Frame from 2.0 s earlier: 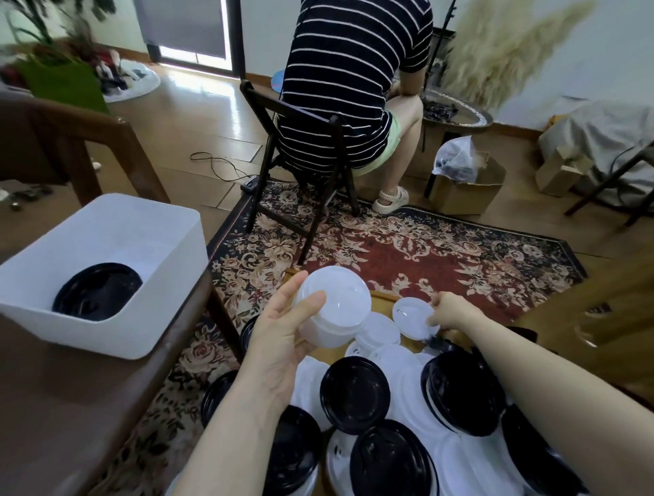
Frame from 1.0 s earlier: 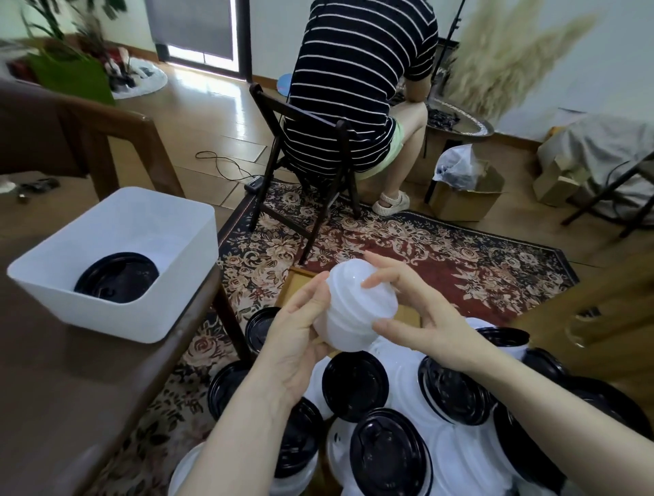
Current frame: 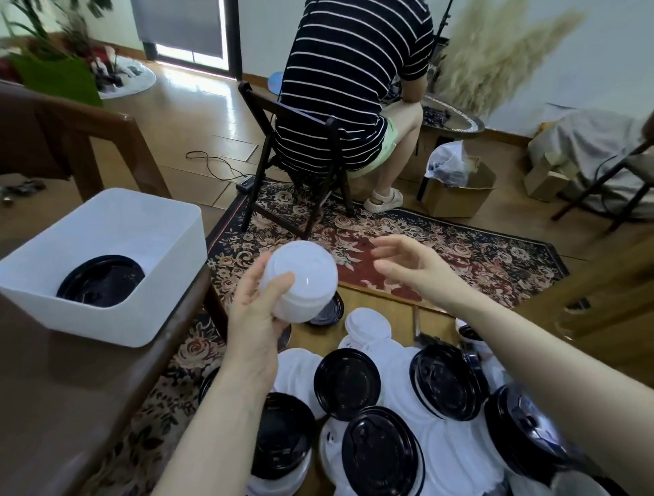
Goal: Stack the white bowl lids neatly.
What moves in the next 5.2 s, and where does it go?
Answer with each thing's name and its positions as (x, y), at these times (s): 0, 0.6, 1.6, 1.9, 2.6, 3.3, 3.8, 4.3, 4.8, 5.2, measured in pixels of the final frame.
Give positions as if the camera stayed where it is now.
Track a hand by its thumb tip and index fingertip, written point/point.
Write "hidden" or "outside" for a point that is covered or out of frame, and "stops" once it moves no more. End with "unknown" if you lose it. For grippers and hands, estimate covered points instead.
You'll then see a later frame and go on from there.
tall stack of white lids: (300, 280) (308, 292) (336, 305) (342, 307) (400, 308) (378, 300) (359, 294) (351, 291) (351, 291) (354, 298)
white plastic lid: (368, 326) (364, 321) (349, 289) (349, 295) (401, 296) hidden hidden hidden hidden hidden
black plastic lid: (471, 332) (471, 332) (471, 332) (471, 332) (488, 332) (496, 332) (463, 302) (401, 312) (386, 310) (386, 310)
white plastic lid: (498, 346) (498, 346) (498, 346) (498, 346) (489, 345) (484, 345) (451, 318) (400, 333) (400, 327) (422, 259)
left hand: (292, 275)/(275, 250) (299, 279)/(284, 256) (315, 288)/(318, 267) (339, 286)/(324, 270) (389, 306)/(379, 275) (382, 295)/(361, 268) (349, 285)/(346, 261) (342, 281)/(335, 259) (340, 280)/(336, 257) (347, 288)/(336, 264)
right hand: (373, 266)/(369, 245) (351, 334)/(366, 299) (345, 313)/(347, 246) (339, 324)/(342, 253) (400, 337)/(399, 251) (490, 337)/(491, 317) (464, 295)/(458, 291) (403, 298)/(418, 311) (416, 316)/(403, 322) (446, 278)/(432, 253)

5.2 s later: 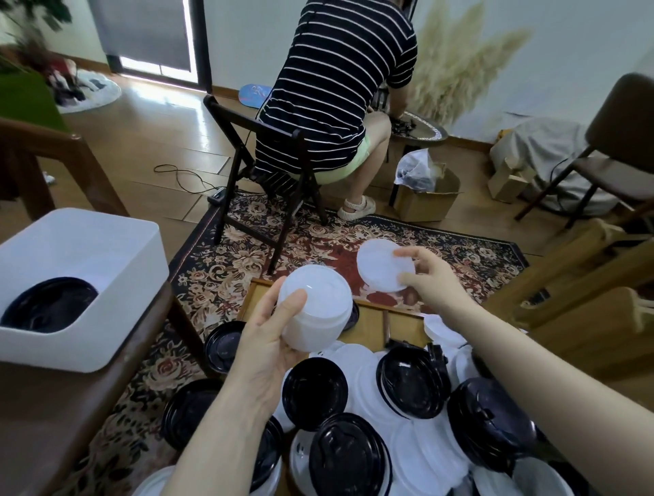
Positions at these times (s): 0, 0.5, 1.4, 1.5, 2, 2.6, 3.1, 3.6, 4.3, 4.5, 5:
tall stack of white lids: (315, 307) (332, 335) (367, 380) (367, 381) (367, 374) (363, 361) (359, 329) (347, 321) (346, 327) (342, 325) (378, 345)
white plastic lid: (385, 265) (370, 307) (392, 373) (394, 370) (380, 362) (373, 354) hidden hidden hidden hidden hidden
white plastic lid: (441, 328) (441, 328) (441, 328) (441, 328) (441, 328) (441, 328) (441, 328) (431, 326) (397, 281) (382, 301) (395, 328)
left hand: (305, 297)/(298, 274) (334, 316)/(319, 287) (373, 376)/(357, 328) (359, 369)/(353, 326) (339, 335)/(357, 321) (353, 346)/(358, 316) (350, 327)/(342, 291) (338, 314)/(327, 286) (340, 316)/(323, 284) (338, 313)/(324, 283) (359, 325)/(364, 297)
right hand: (407, 281)/(393, 258) (355, 336)/(365, 343) (394, 349)/(387, 323) (378, 388)/(382, 320) (378, 404)/(346, 320) (353, 399)/(361, 303) (423, 286)/(424, 256) (436, 337)/(442, 331) (428, 295)/(410, 290) (409, 324)/(388, 313) (383, 388)/(400, 267)

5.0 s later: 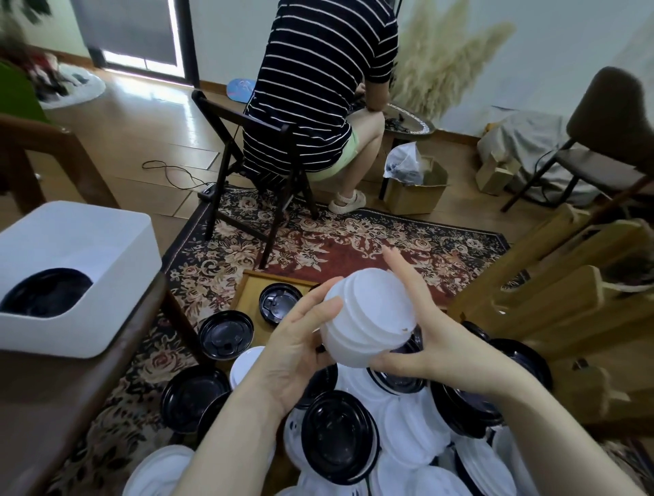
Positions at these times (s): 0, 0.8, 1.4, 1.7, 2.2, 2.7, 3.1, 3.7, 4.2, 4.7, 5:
tall stack of white lids: (363, 322) (361, 336) (352, 340) (358, 336) (347, 316) (317, 302) (324, 303) (322, 304) (315, 300) (314, 295) (317, 294)
white plastic lid: (379, 307) (372, 327) (361, 334) (361, 328) hidden hidden hidden hidden hidden hidden hidden
white plastic lid: hidden hidden hidden (449, 342) (449, 342) (449, 342) (449, 342) (434, 306) (412, 276) (414, 285) (415, 287)
black plastic lid: (472, 338) (472, 338) (472, 338) (472, 338) (472, 338) (472, 338) (474, 340) (456, 315) (426, 298) (411, 304) (387, 302)
left hand: (344, 303)/(350, 281) (336, 313)/(344, 292) (346, 332)/(340, 296) (341, 323)/(344, 296) (336, 302)/(335, 285) (309, 288)/(301, 273) (313, 288)/(310, 275) (314, 290)/(309, 274) (305, 287)/(301, 270) (302, 281)/(300, 267) (311, 282)/(302, 266)
right hand: (367, 361)/(382, 250) (351, 357)/(366, 269) (332, 376)/(356, 286) (340, 382)/(362, 280) (396, 322)/(379, 268) (449, 310)/(403, 313) (448, 331)/(435, 330) (449, 293)/(444, 297) (435, 274)/(438, 274) (434, 286)/(443, 282) (434, 288)/(439, 286)

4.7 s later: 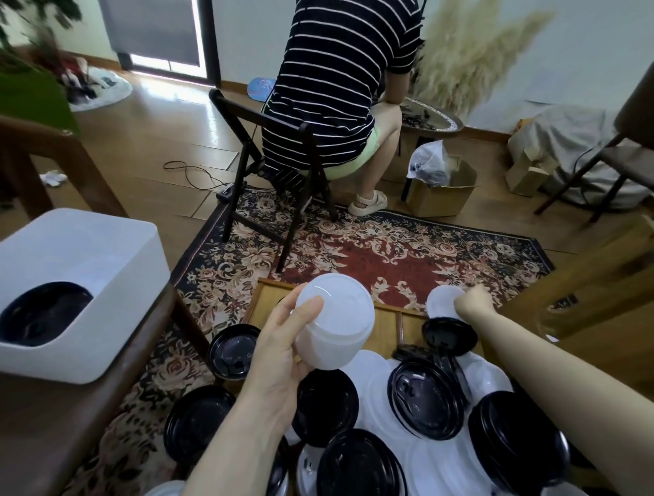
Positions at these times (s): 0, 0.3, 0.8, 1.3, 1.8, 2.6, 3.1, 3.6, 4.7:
tall stack of white lids: (334, 320) (337, 319) (343, 325) (341, 332) (362, 340) (397, 459) outside outside outside
white plastic lid: (446, 303) (448, 305) (423, 265) (336, 350) (351, 396) hidden hidden hidden hidden
black plastic lid: (450, 335) (420, 329) stops
left hand: (321, 306)/(318, 285) (330, 307)/(320, 284) (336, 310)/(326, 286) (332, 317)/(324, 285) (338, 318)/(342, 292) (344, 481)/(332, 376) outside/(333, 461) outside outside
right hand: (466, 301)/(476, 296) (466, 303)/(472, 301) (436, 259)/(437, 255) (345, 344)/(356, 320) (339, 363)/(358, 308) outside/(434, 319) outside/(402, 399) unknown

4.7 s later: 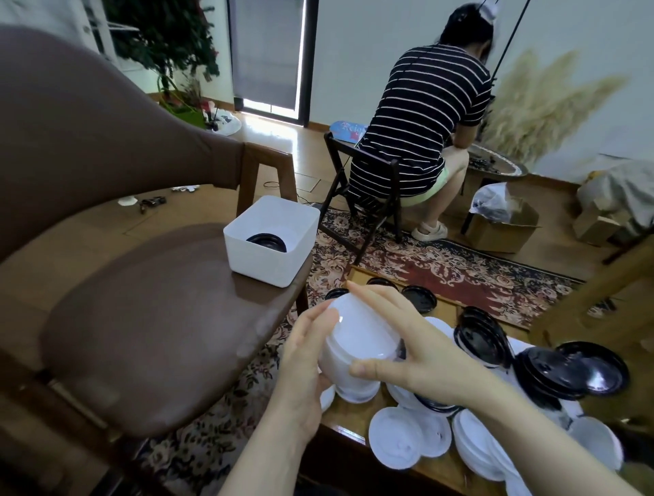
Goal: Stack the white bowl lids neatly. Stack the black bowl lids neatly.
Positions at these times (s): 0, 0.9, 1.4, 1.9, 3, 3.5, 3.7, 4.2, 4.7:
tall stack of white lids: (360, 343) (232, 283) (221, 285) stops
short stack of white lids: (395, 438) (395, 438) (395, 438) (395, 438) (402, 444) (413, 419) (394, 408) (295, 368) (257, 365)
left hand: (346, 317)/(343, 301) (213, 265)/(222, 260) (204, 266)/(191, 259) (342, 305)/(337, 274) (399, 484)/(399, 417) (401, 428)/(391, 444) (375, 401)/(380, 413) (298, 358)/(296, 355) (260, 355)/(255, 349)
right hand: (349, 364)/(347, 278) (237, 292)/(239, 272) (239, 304)/(250, 275) (411, 386)/(412, 344) outside/(449, 462) (445, 470)/(446, 430) (413, 418)/(415, 384) (344, 376)/(342, 347) (304, 415)/(298, 354)

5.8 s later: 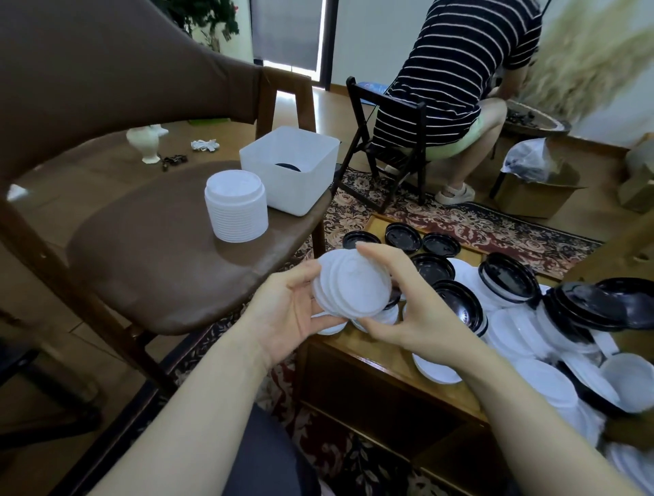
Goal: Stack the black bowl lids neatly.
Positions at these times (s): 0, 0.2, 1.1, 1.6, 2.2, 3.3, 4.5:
short stack of white lids: (337, 284) (348, 290) (266, 267) (277, 271) (305, 279) (336, 299) (287, 281)
white plastic lid: (330, 326) (330, 326) (322, 311) (327, 314) (344, 270) (351, 294) hidden
left hand: (322, 266)/(345, 262) (338, 258)/(354, 269) (271, 262)/(261, 252) (281, 268)/(273, 256) (302, 263)/(307, 261) (321, 275)/(340, 275) (283, 273)/(275, 261)
right hand: (359, 314)/(360, 247) (354, 318)/(352, 251) (324, 340)/(315, 308) (337, 324)/(339, 325) (366, 270)/(357, 259) (356, 317)/(344, 257) (333, 338)/(337, 332)

